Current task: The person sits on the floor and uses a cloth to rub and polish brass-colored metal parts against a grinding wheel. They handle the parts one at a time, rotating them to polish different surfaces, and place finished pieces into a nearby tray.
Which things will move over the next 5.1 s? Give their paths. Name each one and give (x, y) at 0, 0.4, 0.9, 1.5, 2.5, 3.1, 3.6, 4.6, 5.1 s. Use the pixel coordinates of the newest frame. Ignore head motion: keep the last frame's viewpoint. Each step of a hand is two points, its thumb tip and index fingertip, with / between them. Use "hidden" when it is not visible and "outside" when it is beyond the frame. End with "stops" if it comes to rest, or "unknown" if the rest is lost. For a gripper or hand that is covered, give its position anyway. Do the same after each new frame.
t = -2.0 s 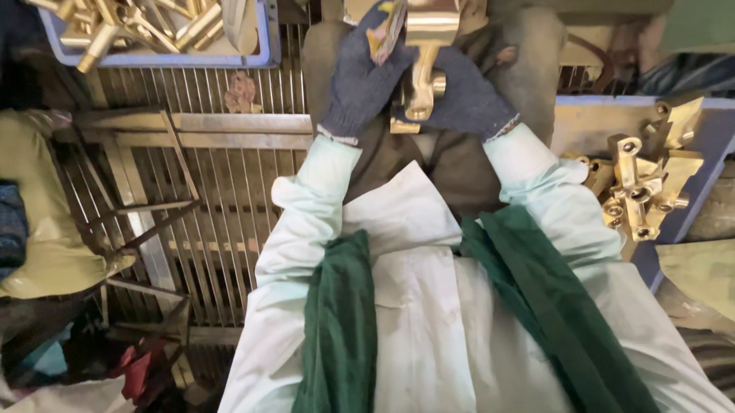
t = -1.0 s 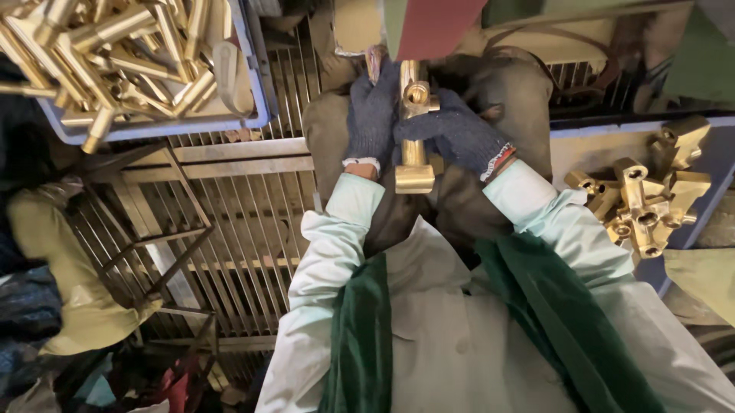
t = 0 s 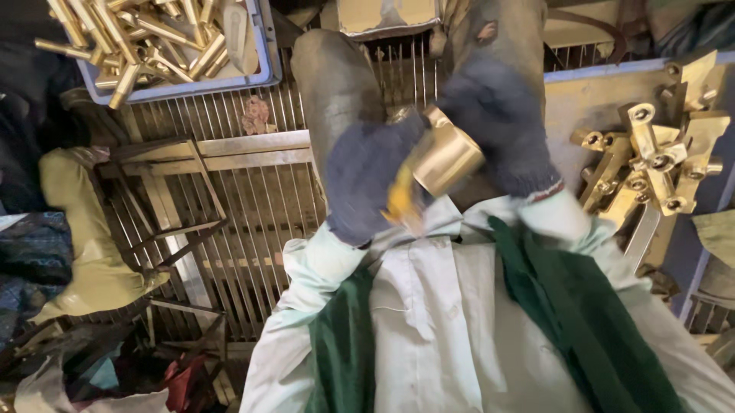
brass faucet body: (436, 147) (439, 144) (442, 143) (408, 70) (400, 41) (395, 72) (401, 61) (415, 62) (406, 80)
folded multicolored cloth: (403, 197) (330, 131) (390, 115) (369, 10) (365, 17) (353, 15) (362, 27) (378, 40) (368, 23)
left hand: (451, 180)/(436, 130) (359, 139)/(366, 123) (423, 131)/(405, 79) (397, 22)/(395, 17) (373, 18)/(381, 23) (377, 26)/(380, 27) (375, 19)/(382, 30) (398, 50)/(384, 16) (389, 22)/(392, 27)
right hand: (448, 148)/(452, 100) (424, 169)/(431, 122) (425, 172)/(422, 126) (391, 109)/(389, 34) (385, 44)/(383, 42) (381, 107)/(375, 28) (382, 84)/(378, 63) (404, 84)/(405, 55) (387, 111)/(380, 56)

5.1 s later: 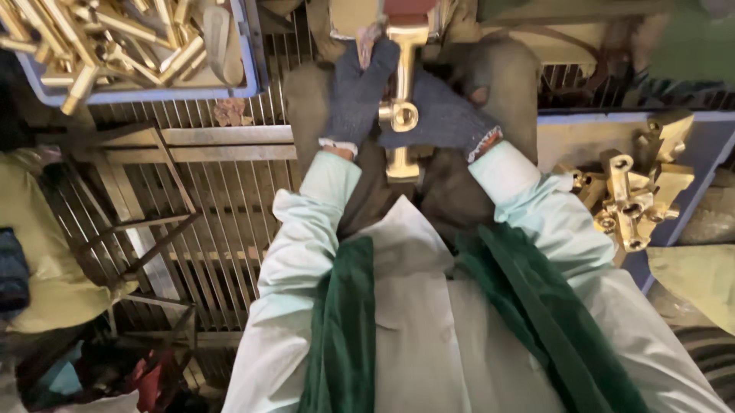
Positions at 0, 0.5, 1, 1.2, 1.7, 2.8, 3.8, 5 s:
brass faucet body: (404, 109) (415, 83) (391, 177) (421, 178) (481, 145) (476, 32) (465, 34) (523, 191)
folded multicolored cloth: (367, 44) (365, 40) (337, 160) (325, 155) (357, 123) (392, 59) (381, 58) (368, 164)
left hand: (391, 47)/(392, 49) (382, 49)/(387, 40) (387, 197)/(365, 155) (365, 180)/(345, 143) (396, 177)/(377, 113) (401, 44)/(403, 42) (390, 47)/(393, 40) (409, 222)/(400, 153)
right hand: (383, 142)/(379, 82) (401, 118)/(394, 95) (422, 192)/(426, 149) (455, 215)/(473, 160) (559, 154)/(571, 131) (555, 13)/(549, 12) (559, 10)/(549, 13) (618, 189)/(638, 170)

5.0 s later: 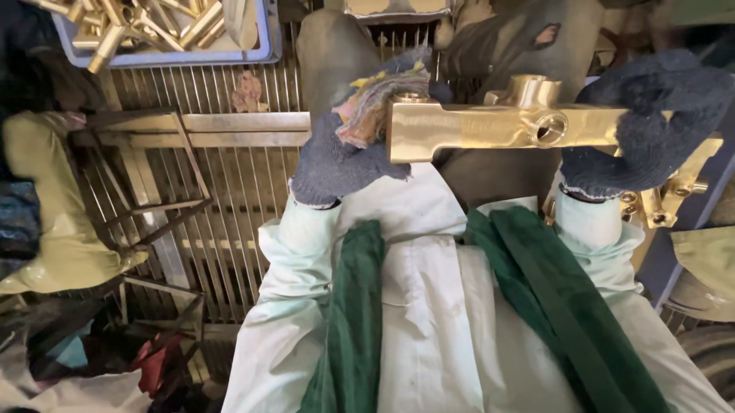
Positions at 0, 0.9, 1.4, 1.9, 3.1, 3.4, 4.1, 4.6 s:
brass faucet body: (531, 125) outside (445, 12) (432, 17) (452, 8) (476, 11) (458, 10) (484, 75)
folded multicolored cloth: (372, 106) (387, 33) (358, 33) (350, 43) (369, 37) (391, 36) (376, 44) (372, 54)
left hand: (413, 168)/(404, 95) (397, 17)/(397, 11) (366, 13)/(372, 11) (354, 20)/(357, 19) (372, 16)/(379, 16) (394, 19)/(396, 14) (380, 25)/(389, 36) (391, 89)/(384, 51)
right hand: (634, 114)/(655, 91) outside outside/(526, 3) (539, 1)/(510, 7) (524, 6)/outside (540, 21)/(562, 4) outside (540, 91)/(566, 73)

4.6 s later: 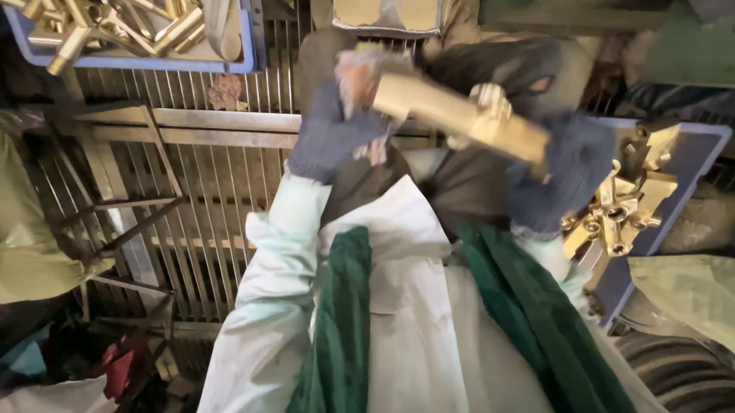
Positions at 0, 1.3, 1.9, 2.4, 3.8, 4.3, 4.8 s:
brass faucet body: (473, 119) (503, 180) (428, 187) (485, 113) (466, 29) (460, 28) (474, 69)
folded multicolored cloth: (363, 83) (384, 219) (346, 133) (380, 97) (384, 51) (378, 53) (353, 59)
left hand: (381, 120)/(375, 79) (375, 254)/(383, 199) (372, 183)/(365, 124) (412, 143)/(411, 88) (392, 30)/(391, 20) (387, 33)/(389, 30) (385, 94)/(376, 63)
right hand: (524, 144)/(550, 131) (485, 194)/(495, 165) (462, 234)/(447, 172) (566, 106)/(571, 94) (515, 48)/(533, 8) (505, 48)/(530, 9) (559, 64)/(560, 48)

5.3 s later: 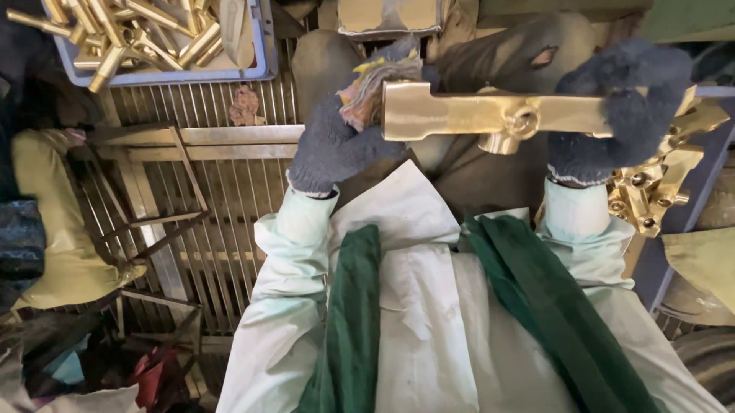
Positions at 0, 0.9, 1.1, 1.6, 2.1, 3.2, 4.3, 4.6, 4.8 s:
brass faucet body: (511, 115) (453, 16) (438, 21) (426, 25) (455, 20) (432, 23) (476, 133) (490, 168) (484, 172)
folded multicolored cloth: (370, 92) (374, 52) (357, 54) (348, 56) (374, 53) (353, 57) (361, 78) (352, 112) (343, 129)
left hand: (404, 144)/(400, 87) (379, 30)/(381, 24) (364, 30)/(365, 25) (351, 30)/(357, 30) (377, 30)/(382, 26) (356, 31)/(362, 30) (383, 125)/(365, 64) (387, 178)/(377, 105) (375, 195)/(365, 121)
right hand: (623, 99)/(629, 91) (529, 1)/outside outside (523, 4)/outside (529, 12)/outside (489, 33)/(514, 1) (564, 166)/(571, 141) (603, 185)/(611, 176) (590, 172)/(601, 171)

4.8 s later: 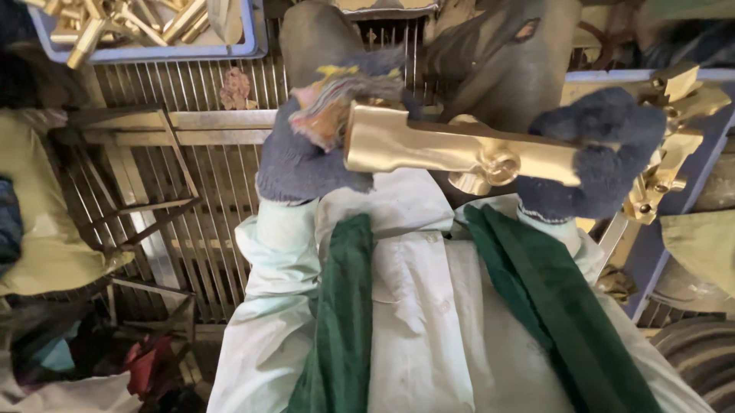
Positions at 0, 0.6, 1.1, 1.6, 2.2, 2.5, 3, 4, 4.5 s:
brass faucet body: (482, 153) (442, 72) (417, 0) outside outside outside (471, 94) outside (381, 2)
folded multicolored cloth: (335, 106) (318, 83) (313, 17) (324, 13) (398, 50) (424, 36) (323, 86) (337, 40) (331, 45)
left hand: (369, 176)/(359, 99) (368, 105)/(348, 38) (363, 18)/outside outside (382, 21)/(370, 0) outside (349, 111)/(351, 75) outside (292, 3)/outside
right hand: (591, 153)/(603, 152) (539, 36)/(517, 27) (461, 15)/outside (474, 23)/outside outside outside (598, 79)/(612, 37) (482, 6)/outside (456, 17)/outside

